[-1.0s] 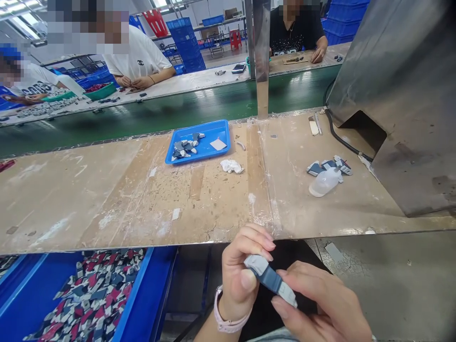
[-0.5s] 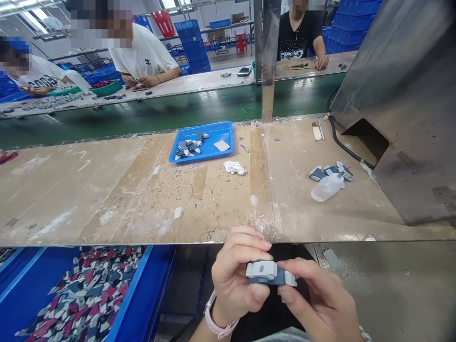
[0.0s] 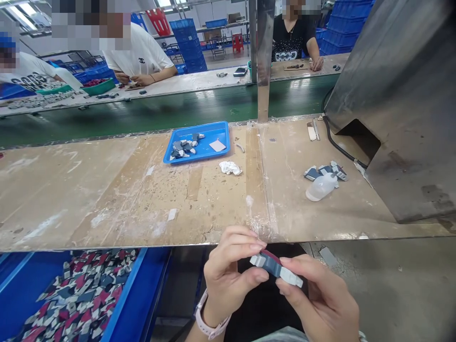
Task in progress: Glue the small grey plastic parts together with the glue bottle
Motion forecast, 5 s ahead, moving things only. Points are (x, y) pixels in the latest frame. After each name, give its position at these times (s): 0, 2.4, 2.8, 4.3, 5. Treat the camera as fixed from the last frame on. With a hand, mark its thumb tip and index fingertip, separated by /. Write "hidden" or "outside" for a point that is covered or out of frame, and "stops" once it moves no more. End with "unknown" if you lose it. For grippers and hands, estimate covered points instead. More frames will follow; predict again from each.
translucent glue bottle: (321, 187) (321, 187) (321, 187) (321, 187) (338, 194)
grey and blue plastic part: (339, 171) (373, 158) (441, 243) (271, 216) (273, 200)
right hand: (279, 281)/(279, 269) (345, 171)/(340, 170) (356, 226)/(343, 249) (327, 206)/(335, 200) unknown

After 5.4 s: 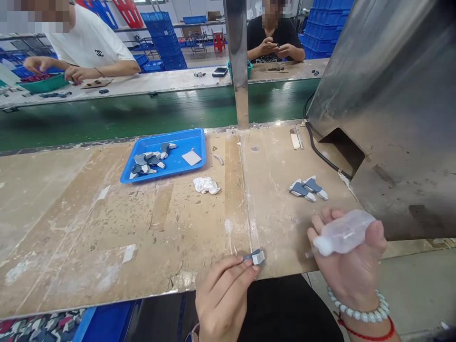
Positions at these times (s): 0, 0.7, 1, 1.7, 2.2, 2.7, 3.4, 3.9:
translucent glue bottle: (345, 234) (311, 264) (308, 261) (335, 255) (342, 257) (336, 255) (324, 250) (318, 251)
grey and blue plastic part: (254, 257) (254, 259) (253, 259) (254, 258) (260, 259) (264, 258) (258, 252) (258, 252)
left hand: (245, 269)/(259, 271) (244, 271)/(258, 272) (245, 270)/(258, 272) (249, 281)/(260, 280) (252, 275)/(263, 274) (264, 269)/(266, 270) (251, 256)/(255, 269) (249, 253)/(251, 270)
right hand: (369, 223)/(336, 223) (307, 273)/(300, 251) (314, 269)/(300, 249) (348, 249)/(325, 242) (338, 246)/(323, 241) (321, 238)/(315, 236) (296, 239)/(299, 242) (290, 245)/(293, 244)

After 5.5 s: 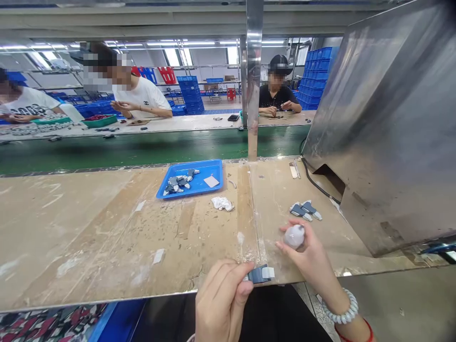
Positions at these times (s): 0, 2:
grey and blue plastic part: (260, 275) outside
left hand: (246, 284)/(254, 271) outside/(321, 341)
right hand: (279, 241)/(288, 223) outside

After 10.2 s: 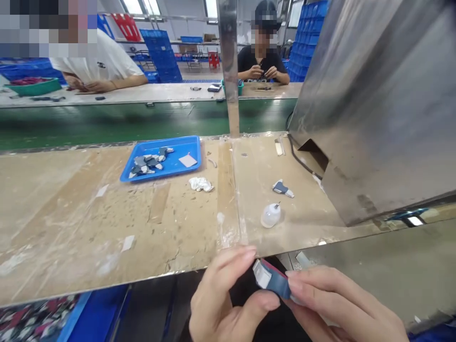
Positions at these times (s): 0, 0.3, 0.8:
grey and blue plastic part: (274, 280) (261, 283) (255, 281)
left hand: (268, 302)/(247, 262) (258, 306)/(241, 266) (249, 293)/(241, 269)

